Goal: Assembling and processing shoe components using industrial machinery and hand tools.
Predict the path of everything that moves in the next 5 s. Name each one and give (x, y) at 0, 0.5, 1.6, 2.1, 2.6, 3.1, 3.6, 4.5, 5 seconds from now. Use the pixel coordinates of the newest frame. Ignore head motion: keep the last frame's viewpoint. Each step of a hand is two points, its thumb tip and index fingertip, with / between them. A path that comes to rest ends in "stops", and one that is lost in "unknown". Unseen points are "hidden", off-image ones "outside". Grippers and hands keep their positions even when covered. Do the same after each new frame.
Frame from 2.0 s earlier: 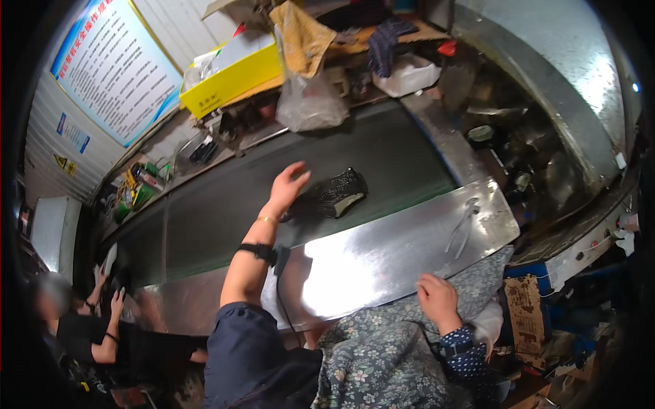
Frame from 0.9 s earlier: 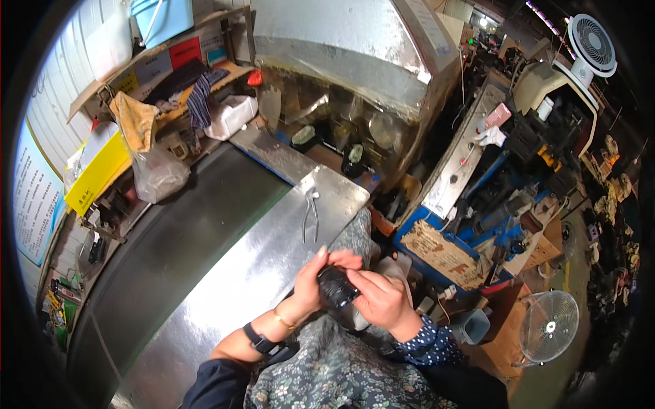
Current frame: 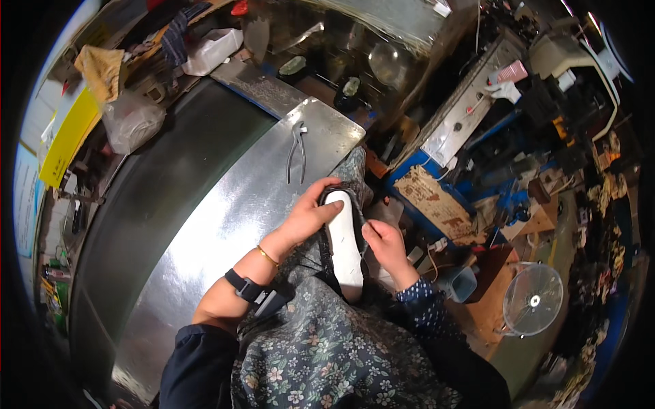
black shoe with white insole: (343, 243) (338, 249) (395, 209) (565, 161) (559, 157) (559, 143) (563, 134) hidden hidden
left hand: (342, 205)/(342, 184) (340, 211)/(339, 192) (345, 222)/(349, 206) (330, 254)/(334, 248) (334, 249)/(335, 242) (335, 248)/(334, 244) (338, 247)/(337, 241) (201, 286)/(185, 288) unknown
right hand: (365, 223)/(360, 230) (342, 225)/(351, 211) (395, 232)/(408, 189) (552, 180)/(566, 163) (537, 172)/(553, 156) (540, 158)/(553, 142) (547, 148)/(558, 132) (366, 20)/outside (238, 30)/(228, 12)

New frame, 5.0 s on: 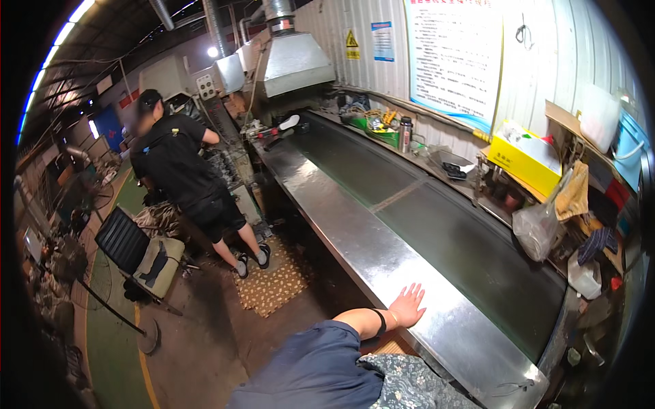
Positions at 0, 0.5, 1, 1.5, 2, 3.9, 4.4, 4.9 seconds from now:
black shoe with white insole: hidden hidden hidden hidden (498, 406) (560, 388) stops

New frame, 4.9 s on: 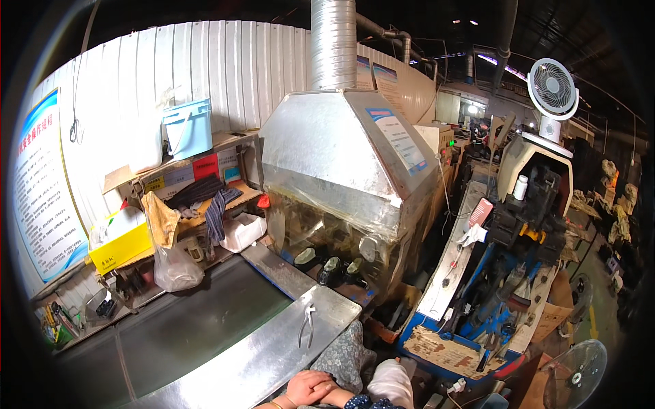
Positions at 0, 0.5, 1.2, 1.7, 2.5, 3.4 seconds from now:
left hand: (329, 388)/(332, 380) (331, 386)/(332, 378) (331, 387)/(332, 380) (331, 387)/(332, 380) (277, 373)/(274, 362) (181, 389)/(170, 383)
right hand: (336, 395)/(331, 390) (278, 393)/(275, 387) (306, 394)/(301, 388) (308, 397)/(304, 392) (310, 388)/(305, 386) (308, 382)/(304, 380)

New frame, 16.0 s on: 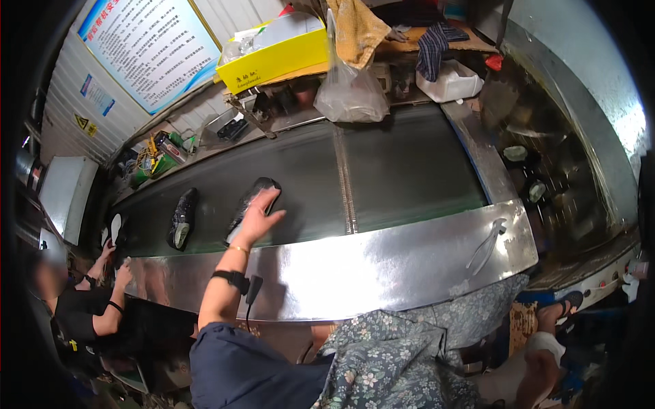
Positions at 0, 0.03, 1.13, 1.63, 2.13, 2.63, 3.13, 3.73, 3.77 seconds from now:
black shoe with white insole: (252, 210) (256, 206) (465, 375) (465, 352) (459, 349) (467, 336) (461, 328) (461, 338) (457, 335)
left hand: (273, 215)/(267, 196) (266, 215)/(258, 193) (502, 321)/(500, 329) (482, 332)/(491, 310) (481, 324)/(485, 307) (475, 293)/(471, 295) (462, 290)/(466, 292) (480, 277)/(486, 289) (477, 275)/(485, 287)
right hand: (534, 357)/(538, 352) (529, 357)/(533, 353) (471, 358)/(493, 343) (474, 352)/(480, 342) (471, 335)/(465, 342) (477, 333)/(480, 320) (475, 329)/(483, 315) (497, 303)/(497, 299) (496, 309)/(496, 302)

